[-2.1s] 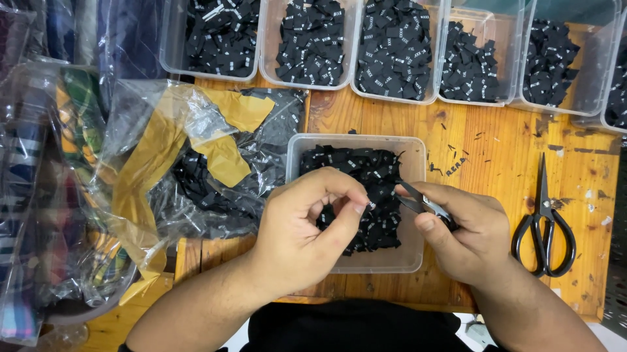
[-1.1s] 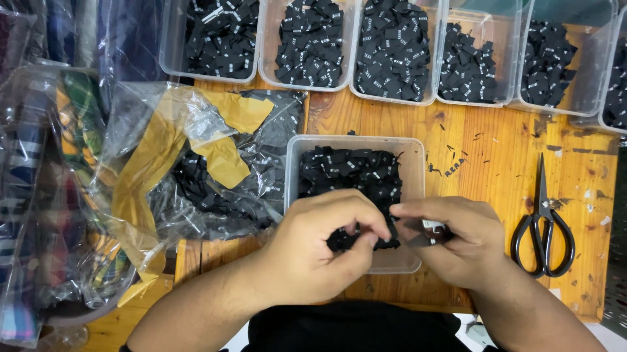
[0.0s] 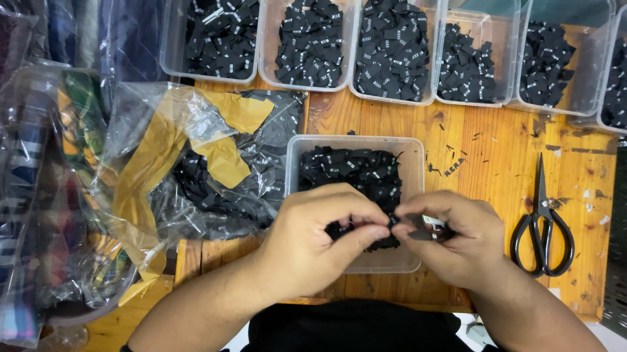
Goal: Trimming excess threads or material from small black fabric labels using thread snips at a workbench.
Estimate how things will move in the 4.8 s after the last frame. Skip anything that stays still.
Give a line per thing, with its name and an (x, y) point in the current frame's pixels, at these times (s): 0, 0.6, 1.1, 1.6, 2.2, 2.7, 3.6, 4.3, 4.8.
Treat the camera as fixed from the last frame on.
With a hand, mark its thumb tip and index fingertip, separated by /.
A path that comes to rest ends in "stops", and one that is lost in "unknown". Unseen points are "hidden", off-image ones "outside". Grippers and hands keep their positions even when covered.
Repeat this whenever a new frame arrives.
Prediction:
black thread snips: (431, 228) (415, 213) (405, 215) (403, 220) (402, 217) (401, 218) (403, 217) (401, 218) (405, 217)
small black fabric label: (391, 223) (363, 195) (373, 201) (371, 206) (368, 205) (368, 205) (368, 205) (368, 206) (372, 205)
left hand: (387, 228)/(386, 220) (361, 200)/(361, 199) (363, 204)/(366, 200) (367, 210)/(369, 205) (362, 205)/(365, 205) (363, 208)/(365, 205) stops
right hand: (397, 233)/(403, 211) (412, 229)/(400, 207) (408, 225)/(382, 211) (400, 233)/(383, 213) stops

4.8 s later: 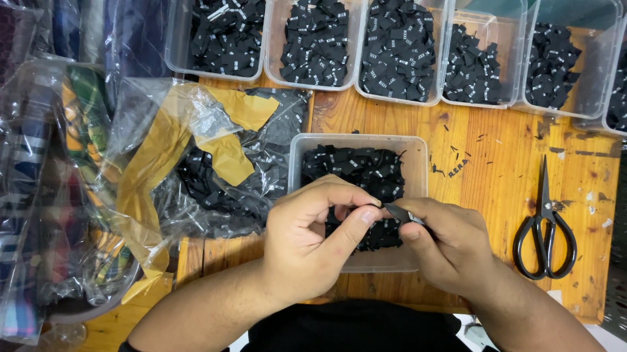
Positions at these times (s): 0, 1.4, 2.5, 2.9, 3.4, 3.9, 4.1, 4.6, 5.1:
black thread snips: (410, 217) (411, 219) (492, 171) (541, 114) (619, 100) (582, 132) (576, 128) (523, 155) (505, 157)
small black fabric label: (379, 205) (380, 208) (435, 170) hidden hidden hidden hidden hidden hidden
left hand: (372, 210)/(374, 207) (377, 211)/(379, 209) (372, 207)/(382, 186) (358, 187)/(373, 184) (350, 175)/(365, 173) (337, 160)/(350, 160) (344, 189)/(355, 180) (330, 207)/(324, 225) (301, 202)/(318, 201)
right hand: (405, 232)/(387, 211) (405, 232)/(390, 210) (462, 163)/(457, 174) (520, 101)/(514, 105) (588, 96)/(579, 106) (569, 116)/(553, 101) (553, 124)/(529, 116) (497, 138)/(489, 129) (477, 148)/(475, 135)

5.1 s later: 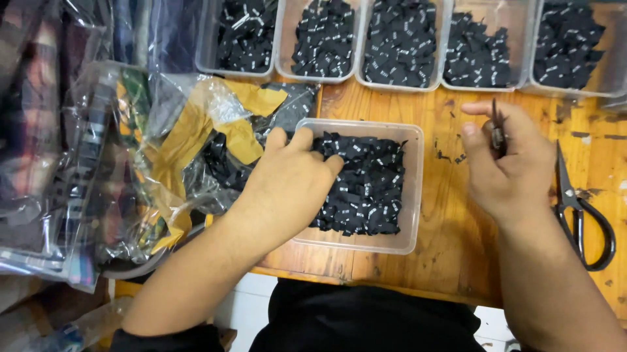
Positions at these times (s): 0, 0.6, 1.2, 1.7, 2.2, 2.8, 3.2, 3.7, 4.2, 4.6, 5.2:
black thread snips: (498, 131) (494, 130) (439, 190) (464, 161) outside (562, 125) (479, 145) (435, 167) stops
small black fabric label: hidden hidden (367, 188) (406, 170) outside hidden hidden hidden hidden hidden hidden
left hand: (304, 178)/(319, 178) (300, 176)/(316, 185) (368, 185)/(365, 201) (350, 155)/(366, 154) (345, 151)/(350, 148) (316, 126)/(334, 123) (307, 139)/(319, 145) (309, 176)/(312, 168) (304, 166)/(316, 147) (302, 165)/(312, 158) (320, 154)/(322, 165)
right hand: (471, 124)/(467, 111) (465, 125)/(465, 108) (400, 204)/(389, 177) (415, 174)/(417, 178) outside unknown

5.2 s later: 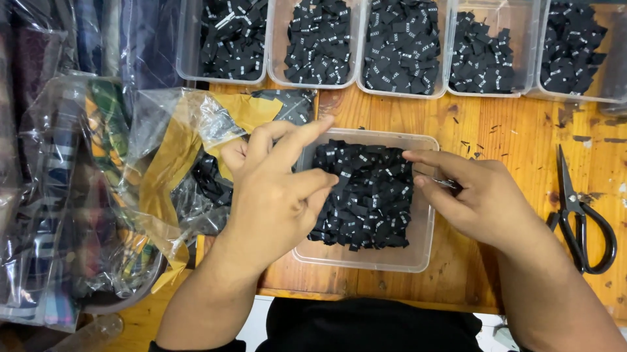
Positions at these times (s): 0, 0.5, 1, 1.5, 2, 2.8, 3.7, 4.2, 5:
black thread snips: (446, 183) (456, 184) (456, 175) (464, 179) (449, 179) (448, 180) (454, 180) (453, 181) (490, 201)
left hand: (328, 176)/(330, 188) (337, 162)/(352, 167) (225, 69)/(228, 51) (232, 69)/(225, 37) (338, 193)/(344, 203) (339, 173)/(370, 161) (338, 200)/(337, 197) (344, 203)/(334, 195) (402, 206)/(409, 205)
right hand: (421, 184)/(407, 158) (425, 182)/(422, 153) (429, 177)/(427, 152) (432, 175)/(431, 148) (421, 181)/(418, 156) (421, 180)/(417, 154) (422, 181)/(420, 160) (422, 182)/(419, 161) (452, 201)/(430, 181)

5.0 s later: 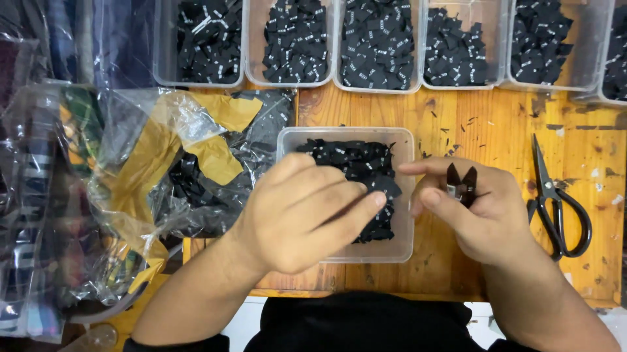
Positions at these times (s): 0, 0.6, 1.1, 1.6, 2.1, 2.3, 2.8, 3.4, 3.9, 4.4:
black thread snips: (460, 189) (455, 193) (446, 198) (448, 187) (459, 177) (441, 186) (431, 193) (441, 186) stops
bunch of black fabric labels: (382, 188) (400, 200) (386, 201) (384, 194) (372, 193) (379, 186) (375, 194) (372, 189) (378, 188) (374, 192)
left hand: (370, 197)/(376, 195) (384, 220)/(395, 211) (389, 214)/(395, 185) (378, 200)/(387, 204) (378, 199)/(386, 201) (378, 198)/(384, 195) (380, 202)/(391, 212) (380, 202)/(385, 202) (367, 195)/(389, 202) (378, 198)/(389, 202)
right hand: (424, 191)/(404, 172) (411, 205)/(407, 203) (400, 203)/(399, 203) (403, 189)/(397, 184) (413, 178)/(418, 186) (399, 195)/(398, 182) (390, 197)/(394, 196) (396, 193)/(395, 188) (398, 196)/(392, 178) (392, 200)/(390, 183)

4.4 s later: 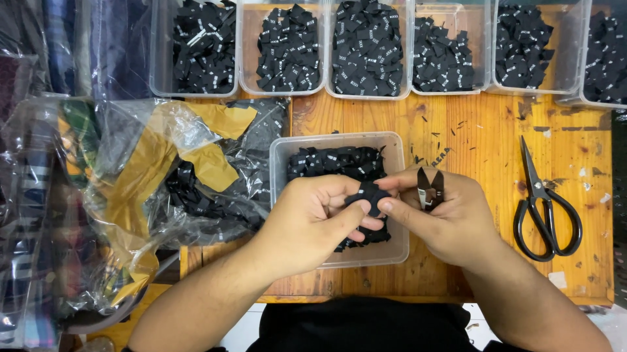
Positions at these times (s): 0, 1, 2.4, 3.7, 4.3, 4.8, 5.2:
black thread snips: (429, 192) (442, 183) (439, 187) (443, 190) (447, 192) (440, 198) (427, 196)
bunch of black fabric labels: (366, 198) (347, 189) (347, 201) (343, 202) (338, 208) (338, 209) (322, 207)
small black fabric label: hidden (388, 193) (382, 196) (385, 194) (386, 196) (381, 199) (368, 189)
left hand: (369, 204)/(381, 207) (349, 196)/(371, 192) (376, 218)/(378, 204) (376, 207)/(379, 211) (372, 207)/(377, 209) (376, 208)/(380, 200) (358, 195)/(366, 194)
right hand: (384, 205)/(382, 189) (396, 196)/(399, 188) (398, 193)/(396, 195) (399, 194)/(396, 194) (401, 201)/(398, 192) (393, 204)/(392, 199) (442, 202)/(387, 184)

